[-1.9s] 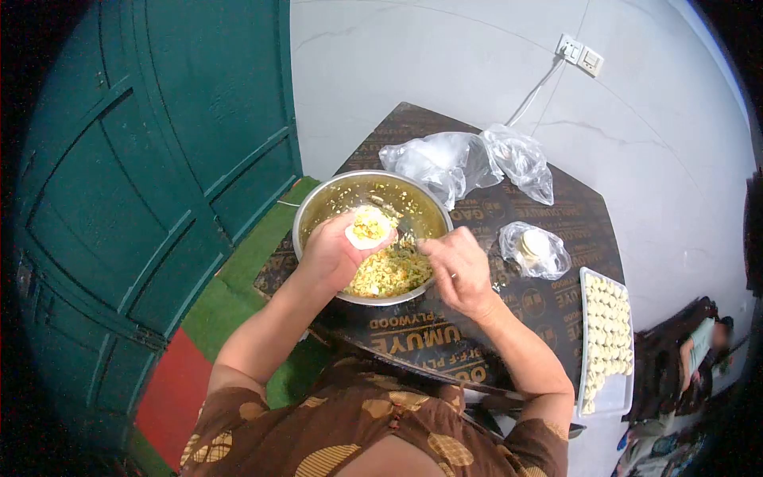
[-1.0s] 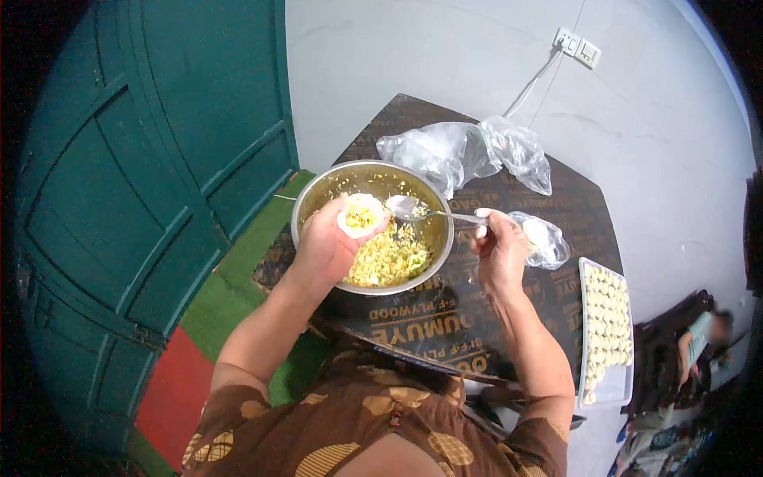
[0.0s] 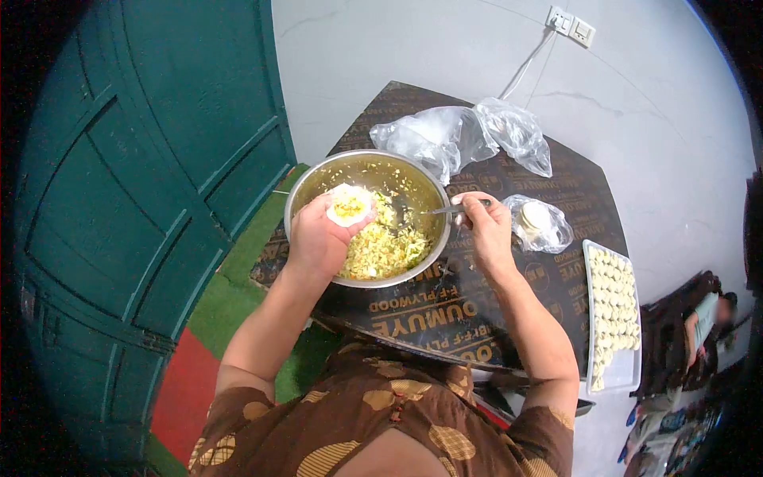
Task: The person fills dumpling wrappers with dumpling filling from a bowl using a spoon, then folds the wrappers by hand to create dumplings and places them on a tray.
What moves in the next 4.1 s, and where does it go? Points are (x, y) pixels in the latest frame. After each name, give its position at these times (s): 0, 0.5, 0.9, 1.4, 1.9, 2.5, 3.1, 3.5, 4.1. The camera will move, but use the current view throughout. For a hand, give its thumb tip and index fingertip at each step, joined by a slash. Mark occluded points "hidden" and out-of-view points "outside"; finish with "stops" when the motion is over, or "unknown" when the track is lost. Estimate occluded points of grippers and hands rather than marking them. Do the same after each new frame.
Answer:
round dumpling wrapper with filling: (348, 205) (356, 207) (357, 209) (372, 201) (523, 264) (505, 266) (496, 263) stops
metal spoon: (435, 211) (426, 217) (425, 218) (419, 231) (424, 241) stops
left hand: (329, 195)/(348, 183) (337, 197)/(356, 185) (337, 197)/(358, 183) (351, 187)/(381, 180) (510, 248)/(532, 240) (498, 256)/(512, 255) (488, 256)/(502, 251) (489, 262)/(504, 252) (487, 266)/(502, 253)
right hand: (462, 199)/(450, 203) (452, 224)/(443, 216) (450, 229)/(441, 220) (448, 222)/(435, 225) (483, 259)/(472, 249) (533, 236)/(526, 237) (512, 261)/(510, 260) stops

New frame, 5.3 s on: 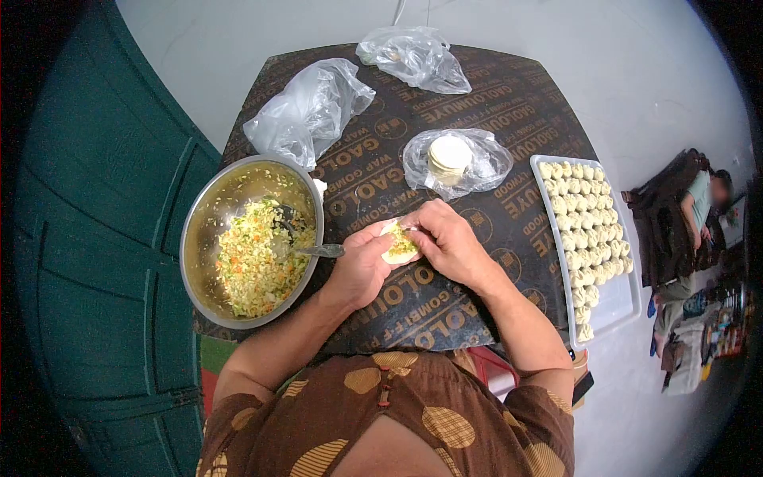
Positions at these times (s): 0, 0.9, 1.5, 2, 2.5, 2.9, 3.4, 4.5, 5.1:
left hand: (391, 236)/(410, 222) (388, 228)/(406, 215) (389, 223)/(403, 209) (404, 226)/(418, 214) (398, 229)/(415, 216) (396, 232)/(413, 220) (396, 231)/(413, 220) (399, 219)/(418, 210) (395, 223)/(414, 214)
right hand: (411, 234)/(410, 227) (418, 229)/(420, 229) (412, 237)/(418, 230) (420, 225)/(423, 224) (441, 183)/(442, 177) (438, 124)/(445, 121) (432, 112)/(436, 107) (423, 223)/(422, 217) (421, 226)/(421, 220)

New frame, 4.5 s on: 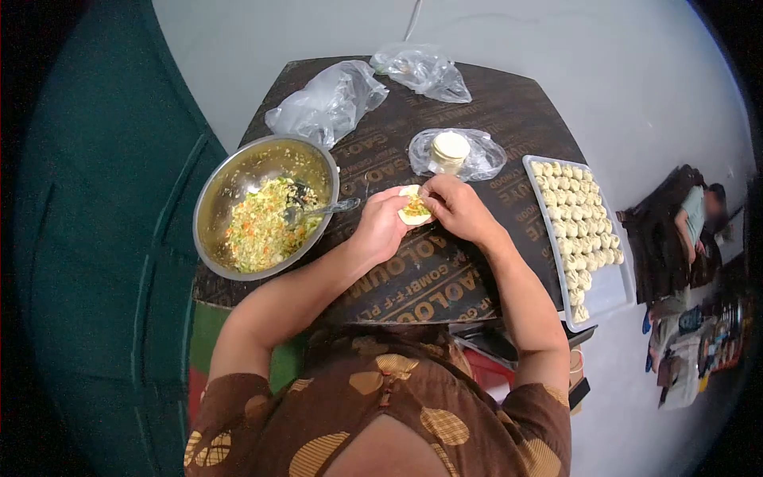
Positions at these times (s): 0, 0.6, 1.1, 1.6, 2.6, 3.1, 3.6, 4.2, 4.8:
left hand: (405, 195)/(421, 188) (402, 196)/(418, 191) (397, 208)/(416, 193) (402, 213)/(421, 197) (406, 210)/(423, 198) (406, 211)/(423, 199) (398, 209)/(422, 193) (406, 215)/(420, 192) (408, 217)/(422, 193)

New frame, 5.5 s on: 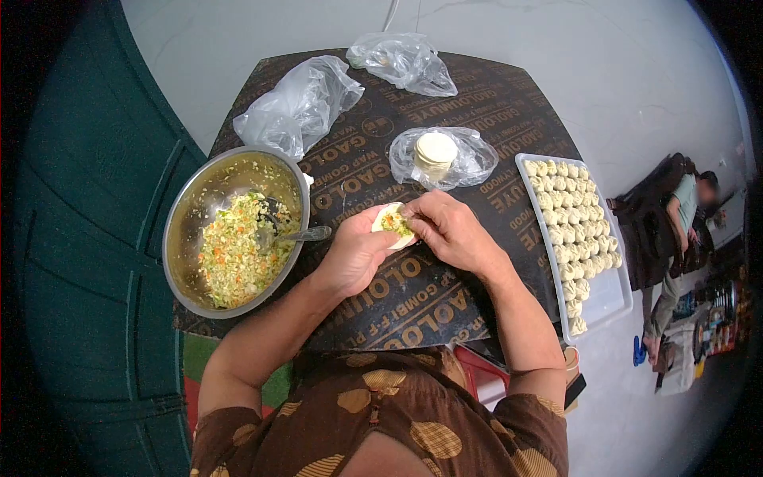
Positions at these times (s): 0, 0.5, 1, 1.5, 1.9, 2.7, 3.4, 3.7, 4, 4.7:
left hand: (397, 236)/(406, 207) (385, 225)/(408, 209) (385, 223)/(406, 209) (386, 224)/(408, 213) (389, 226)/(410, 216) (384, 225)/(409, 214) (385, 217)/(402, 209) stops

